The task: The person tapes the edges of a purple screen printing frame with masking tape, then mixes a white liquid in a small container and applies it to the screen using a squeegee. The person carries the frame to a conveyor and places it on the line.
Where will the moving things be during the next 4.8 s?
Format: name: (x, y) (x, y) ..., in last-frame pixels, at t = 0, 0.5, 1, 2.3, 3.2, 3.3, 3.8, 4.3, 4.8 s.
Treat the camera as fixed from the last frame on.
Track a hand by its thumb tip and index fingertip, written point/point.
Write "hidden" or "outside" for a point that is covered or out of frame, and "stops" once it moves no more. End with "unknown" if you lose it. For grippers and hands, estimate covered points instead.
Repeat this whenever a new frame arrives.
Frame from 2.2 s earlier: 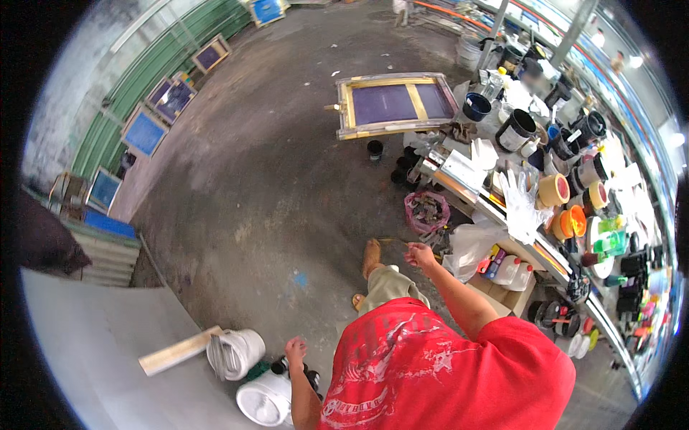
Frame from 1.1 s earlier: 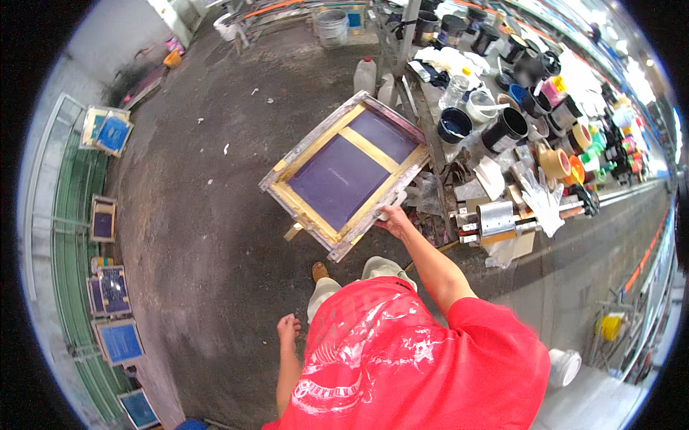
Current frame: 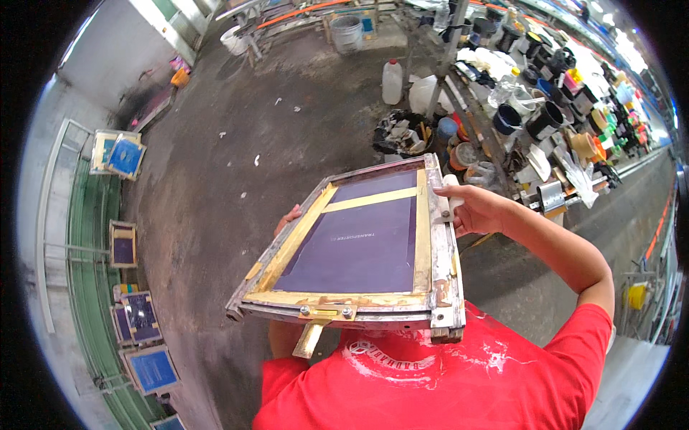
purple screen printing frame: (355, 236) (341, 156) (375, 177) (423, 192) (416, 179) (418, 175) (420, 166) (412, 166) (418, 165)
left hand: (289, 216)/(297, 208) (286, 223)/(275, 216) (308, 201)/(315, 209) (375, 209)/(376, 219) (364, 203)/(359, 206) (363, 200)/(356, 200) (347, 194)/(340, 189) (335, 192)/(324, 186) (343, 184)/(337, 181)
right hand: (437, 188)/(427, 205) (445, 79)/(420, 116) (477, 201)/(467, 201) (501, 297)/(498, 297) (486, 274)/(483, 274) (487, 266)/(485, 264) (496, 208)/(480, 210) (483, 220)/(472, 219) (484, 224)/(472, 224)

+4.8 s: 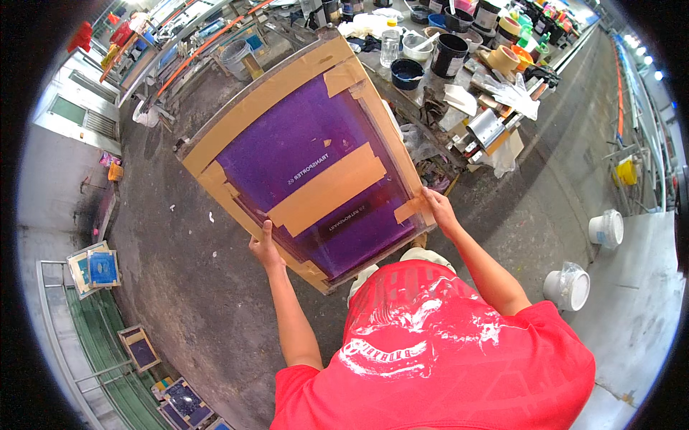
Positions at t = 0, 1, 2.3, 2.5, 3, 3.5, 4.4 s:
purple screen printing frame: (314, 177) (357, 201) (353, 190) (352, 187) (354, 184) (356, 183) (350, 186)
left hand: (267, 221)/(265, 218) (314, 216)/(310, 206) (305, 203)/(303, 192) (306, 197)/(304, 187) (315, 210)/(305, 199) (322, 244)/(319, 242) (321, 273)/(318, 263)
right hand: (426, 189)/(417, 193) (433, 212)/(432, 226) (421, 215)/(419, 227) (420, 212)/(416, 224) (415, 212)/(411, 222) (425, 214)/(428, 215) (528, 131)/(522, 133)

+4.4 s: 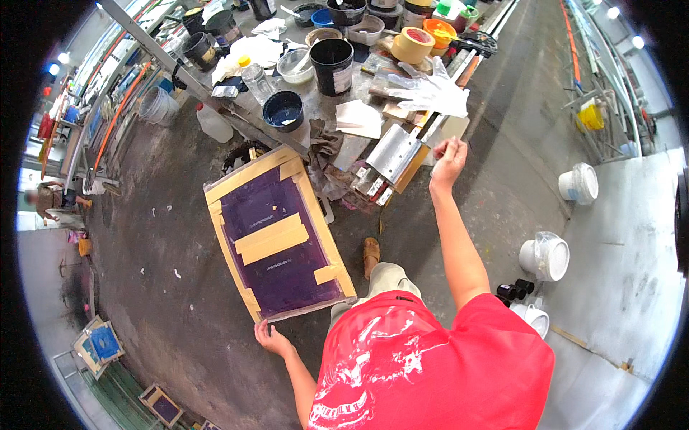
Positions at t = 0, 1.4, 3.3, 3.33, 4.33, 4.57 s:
purple screen printing frame: (274, 239) (267, 253) stops
roll of masking tape: (412, 44) (378, 316) (308, 331) (308, 330) (282, 324) (276, 330)
left hand: (271, 330)/(265, 322) (375, 338)/(368, 314) (316, 353)/(306, 335) (316, 353)/(306, 335) (286, 320)/(282, 319) (285, 317)/(276, 320)
right hand: (454, 139)/(447, 143) (379, 306)/(380, 305) (328, 321)/(322, 312) (329, 319)/(324, 312) (316, 309)/(321, 307) (310, 314)/(312, 310)

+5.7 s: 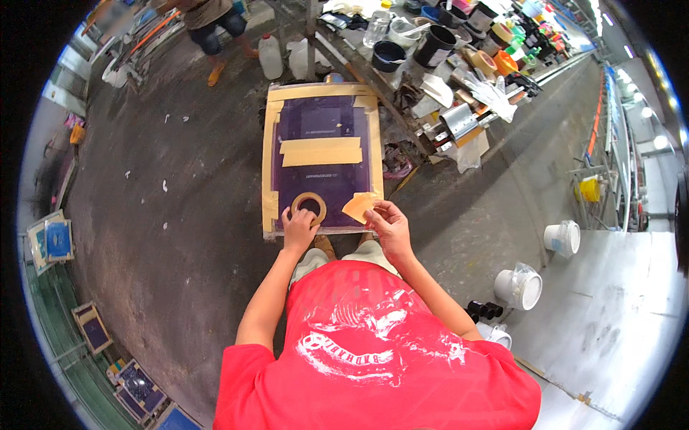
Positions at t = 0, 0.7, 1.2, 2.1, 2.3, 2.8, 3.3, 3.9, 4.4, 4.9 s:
small folded piece of masking tape: (360, 206) (339, 214) (345, 216) (355, 221) (358, 220) (352, 219) (345, 221) (349, 223) (351, 220) (340, 219)
left hand: (319, 225)/(315, 217) (326, 217)/(325, 213) (337, 196)/(337, 192) (341, 222)/(344, 214) (345, 231)/(345, 226) (342, 234)/(337, 217) (333, 231)/(328, 227) (340, 228)/(333, 224) (342, 224)/(334, 219) (332, 218)/(313, 194)
right hand: (370, 212)/(371, 204) (354, 214)/(351, 207) (352, 200)/(345, 196) (366, 223)/(366, 213) (372, 231)/(371, 225) (365, 233)/(366, 226) (354, 237)/(352, 208) (351, 234)/(347, 215) (352, 229)/(349, 210) (359, 228)/(361, 200)

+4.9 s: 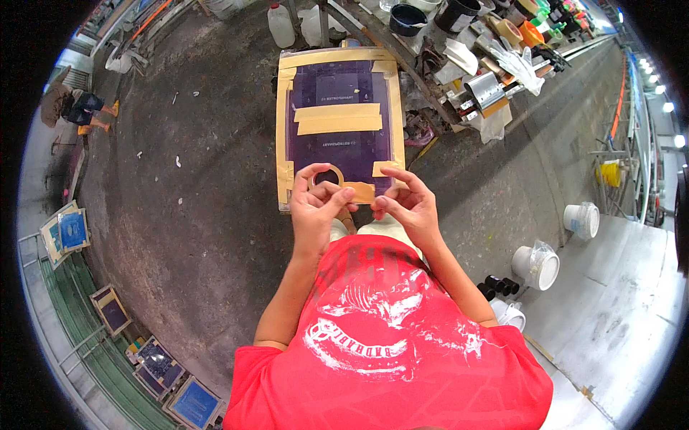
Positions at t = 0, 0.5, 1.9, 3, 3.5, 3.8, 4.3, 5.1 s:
small folded piece of masking tape: (360, 192) (372, 202) (370, 202) (364, 215) (366, 216) (368, 216) (369, 204) (364, 222)
left hand: (350, 192)/(329, 165) (350, 201)/(346, 181) (366, 209)/(359, 191) (368, 223)/(370, 215) (365, 221)/(370, 222) (366, 222)/(369, 223) (361, 208)/(364, 203) (359, 220)/(358, 222)
right hand: (379, 202)/(381, 171) (381, 210)/(379, 201) (380, 206)/(377, 199) (377, 218)/(369, 208) (379, 216)/(378, 210) (378, 210)/(375, 212) (379, 199)/(374, 199) (372, 219)/(370, 221)

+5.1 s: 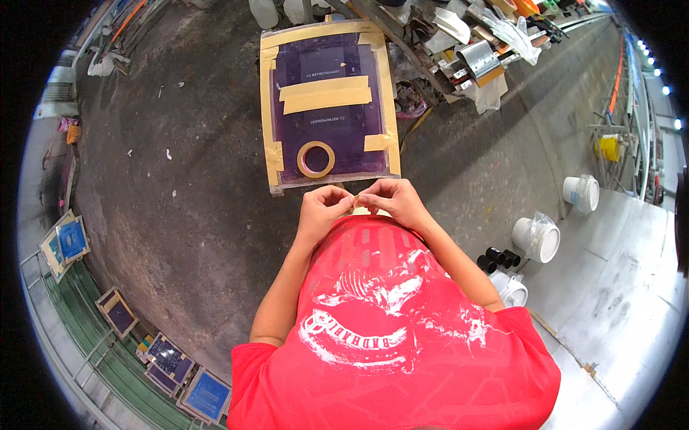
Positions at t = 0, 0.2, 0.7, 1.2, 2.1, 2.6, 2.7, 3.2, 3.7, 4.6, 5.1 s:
roll of masking tape: (315, 159) (315, 159) (315, 159) (315, 159) (333, 185) (316, 193) (310, 194) (304, 186) (307, 181) (307, 152) (307, 154)
small folded piece of masking tape: (356, 200) (356, 198) (354, 186) (377, 173) (358, 158) stops
long strip of masking tape: hidden hidden hidden hidden hidden (349, 181) (350, 181) (352, 181) (351, 178) (398, 141) (390, 140)
left hand: (352, 198)/(351, 200) (350, 192)/(351, 194) (344, 184)/(345, 185) (327, 180)/(317, 166) (347, 200)/(337, 193) (333, 191)/(322, 187) (327, 188)/(318, 185) (323, 184)/(320, 175) (323, 166)/(316, 177) (320, 165)/(313, 160) (355, 171)/(358, 150)
right hand: (365, 196)/(363, 199) (365, 190)/(362, 194) (368, 182)/(363, 177) (379, 173)/(381, 170) (350, 195)/(353, 176) (365, 176)/(367, 179) (371, 174)/(373, 177) (379, 175)/(379, 175) (384, 173)/(383, 175) (417, 151)/(419, 150) (407, 147)/(409, 147)

